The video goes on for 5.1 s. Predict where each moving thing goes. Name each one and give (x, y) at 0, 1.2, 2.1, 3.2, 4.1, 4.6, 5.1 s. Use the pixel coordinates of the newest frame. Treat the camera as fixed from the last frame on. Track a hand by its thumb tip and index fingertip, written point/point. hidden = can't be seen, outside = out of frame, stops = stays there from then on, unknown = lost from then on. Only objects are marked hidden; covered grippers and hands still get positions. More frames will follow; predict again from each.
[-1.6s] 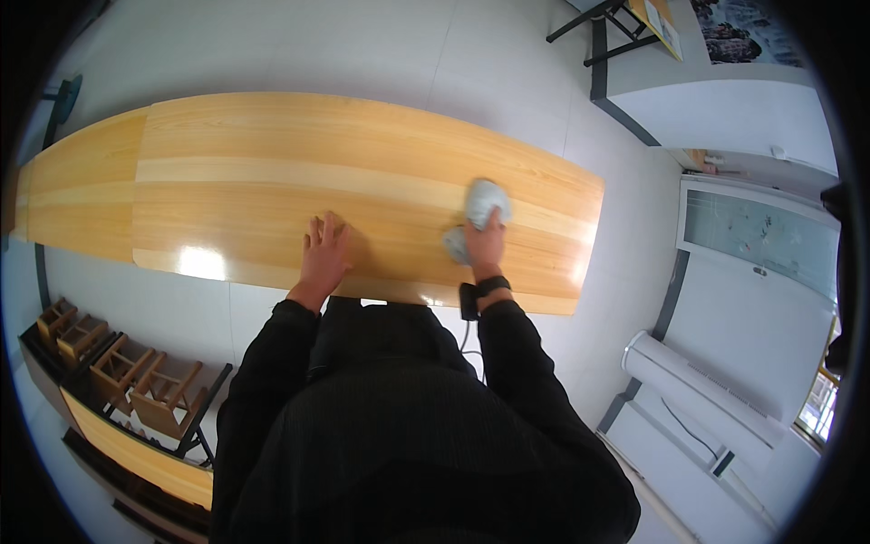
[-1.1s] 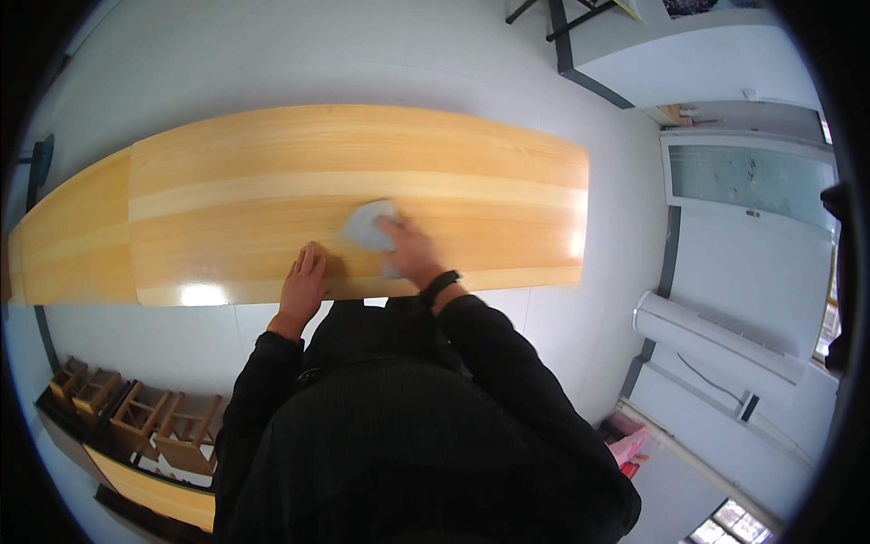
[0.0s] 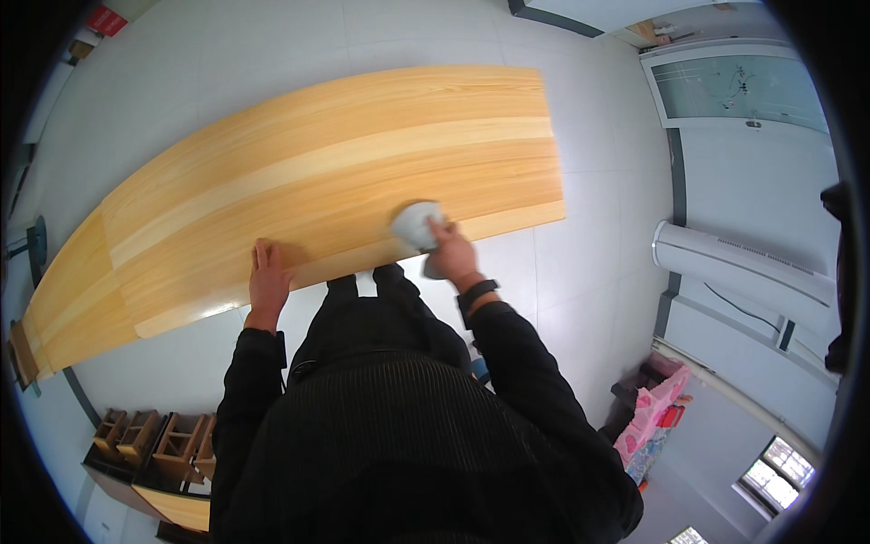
light gray cleaning cloth: (420, 230) (329, 272) (545, 170) (423, 137) (398, 86) (228, 152) (373, 130)
left hand: (289, 276)/(274, 246) (280, 300)/(246, 275) (278, 301)/(248, 267) (281, 301)/(253, 262) (283, 297)/(256, 256) (270, 299)/(248, 274) (241, 305)/(228, 282)
right hand: (432, 249)/(430, 220) (354, 277)/(331, 268) (532, 169)/(555, 170) (424, 155)/(439, 127) (386, 101)/(405, 75) (236, 170)/(228, 144) (374, 147)/(382, 118)

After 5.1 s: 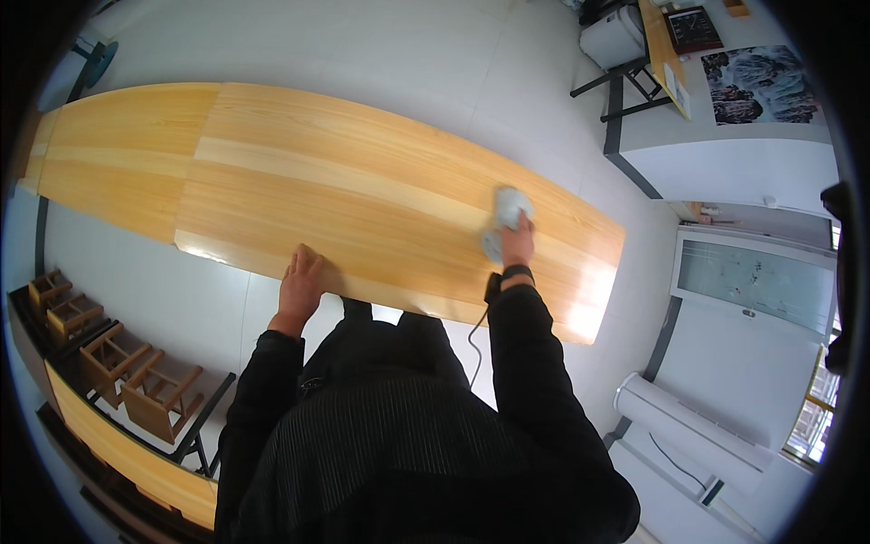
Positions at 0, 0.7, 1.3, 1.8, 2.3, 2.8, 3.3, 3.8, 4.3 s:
light gray cleaning cloth: (508, 215) (335, 224) (539, 297) (385, 255) (497, 293) (469, 320) (371, 230) (322, 236) (367, 270)
left hand: (316, 286)/(318, 259) (320, 289)/(324, 262) (313, 290)/(314, 261) (310, 287)/(313, 258) (309, 286)/(311, 257) (313, 287)/(315, 261) (254, 293)/(245, 265) (224, 267)/(218, 241) (225, 266)/(221, 241)
right hand: (503, 228)/(519, 210) (350, 250)/(345, 219) (523, 302)/(544, 292) (393, 285)/(387, 256) (494, 312)/(507, 290) (479, 338)/(477, 318) (381, 251)/(378, 223) (327, 260)/(327, 231) (371, 293)/(375, 264)

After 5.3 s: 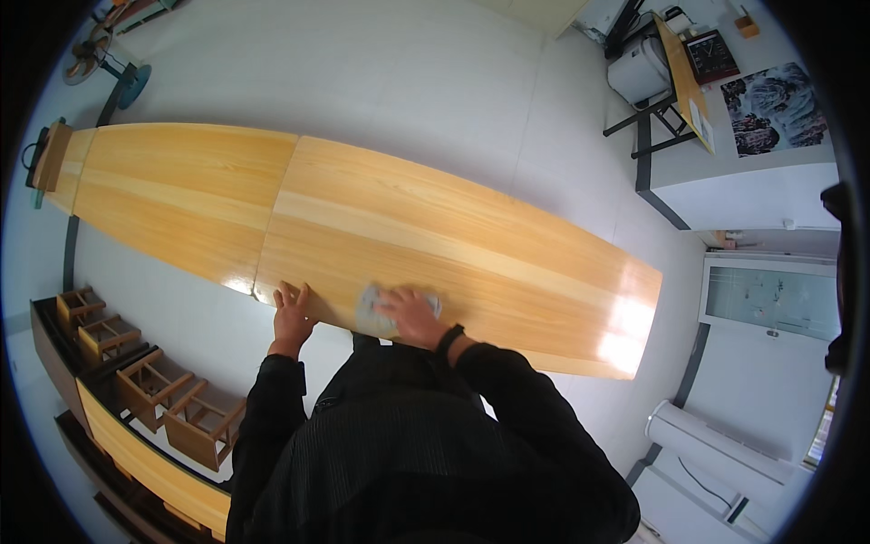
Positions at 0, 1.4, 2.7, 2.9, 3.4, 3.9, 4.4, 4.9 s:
light gray cleaning cloth: (382, 310) (419, 263) (472, 212) (400, 171) (302, 195) (413, 216) (284, 229) (483, 299)
left hand: (315, 321)/(306, 284) (306, 320)/(306, 287) (270, 303)/(272, 279) stops
right hand: (402, 315)/(382, 303) (439, 268)/(423, 254) (463, 223)/(484, 212) (394, 179)/(412, 162) (315, 209)/(303, 187) (404, 230)/(425, 212) (296, 247)/(284, 226) (478, 314)/(494, 294)

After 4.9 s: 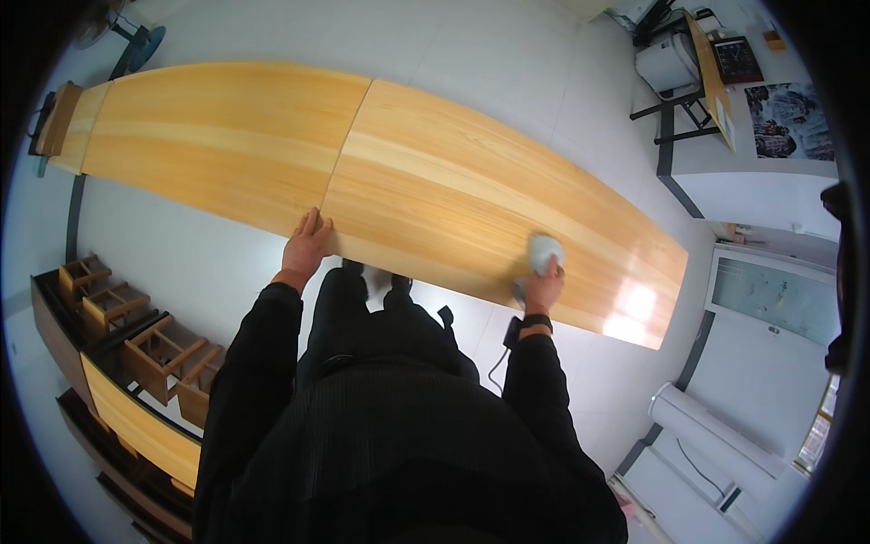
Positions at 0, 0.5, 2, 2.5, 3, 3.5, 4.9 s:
light gray cleaning cloth: (542, 258) (467, 224) (440, 222) (327, 203) (344, 137) (283, 84) (296, 192)
left hand: (327, 253)/(330, 222) (326, 260)/(333, 234) (298, 250)/(311, 231) (204, 204)/(206, 178) (191, 198)/(191, 166) (192, 199)/(192, 166) (173, 190)/(179, 154)
right hand: (537, 272)/(553, 254) (451, 239)/(474, 218) (423, 236)/(447, 218) (319, 224)/(333, 195) (334, 152)/(351, 129) (277, 99)/(285, 78) (294, 214)/(303, 189)

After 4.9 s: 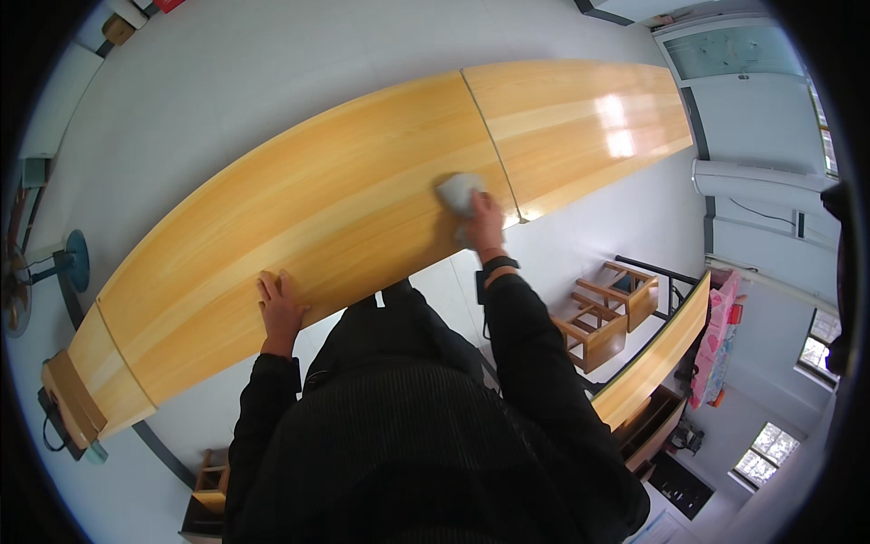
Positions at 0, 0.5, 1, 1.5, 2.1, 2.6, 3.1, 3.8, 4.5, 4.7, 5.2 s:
light gray cleaning cloth: (462, 199) (424, 249) (451, 196) (385, 268) (304, 251) (383, 154) (271, 278) (447, 101) (216, 186) (175, 233) (261, 202)
left hand: (306, 309)/(282, 272) (306, 304)/(280, 267) (307, 304)/(283, 269) (303, 308)/(282, 273) (286, 309)/(257, 276) (286, 308)/(259, 277) (288, 310)/(258, 281) (289, 312)/(258, 280) (267, 330)/(245, 305) (241, 345)/(219, 325) (229, 339)/(210, 317)
right hand: (475, 216)/(471, 191) (437, 269)/(427, 245) (457, 211)/(454, 189) (409, 269)/(388, 265) (324, 266)/(303, 252) (398, 164)/(390, 143) (288, 283)/(281, 277) (443, 108)/(457, 100) (224, 203)/(221, 184) (183, 252)/(175, 233) (280, 213)/(267, 193)

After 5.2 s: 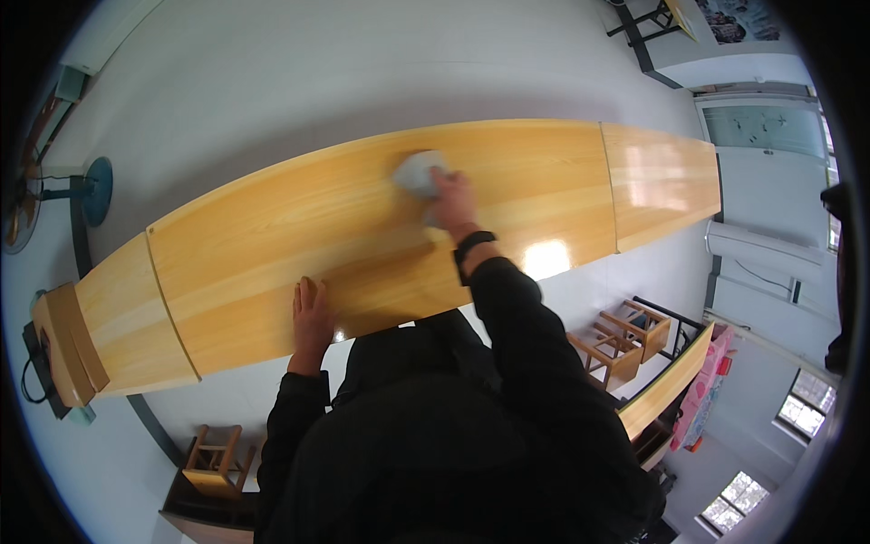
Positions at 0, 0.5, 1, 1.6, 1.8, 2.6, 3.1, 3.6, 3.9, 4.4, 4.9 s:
light gray cleaning cloth: (421, 177) (409, 218) (474, 235) (559, 243) (517, 254) (288, 310) (407, 220) (287, 245) (259, 285) (473, 161) (324, 158)
left hand: (335, 311)/(322, 283) (334, 317)/(323, 282) (337, 320)/(316, 274) (332, 315)/(311, 269) (335, 317)/(318, 271) (256, 346)/(238, 318) (258, 349)/(238, 315) (260, 350)/(240, 313) (259, 351)/(239, 314) (260, 353)/(240, 315) (266, 352)/(246, 318)
right hand: (440, 194)/(433, 171) (419, 236)/(413, 220) (490, 248)/(485, 233) (558, 257)/(568, 242) (512, 269)/(526, 251) (307, 329)/(293, 315) (416, 236)/(420, 212) (295, 259)/(293, 247) (277, 289)/(269, 278) (466, 169)/(482, 160) (315, 176)/(327, 155)

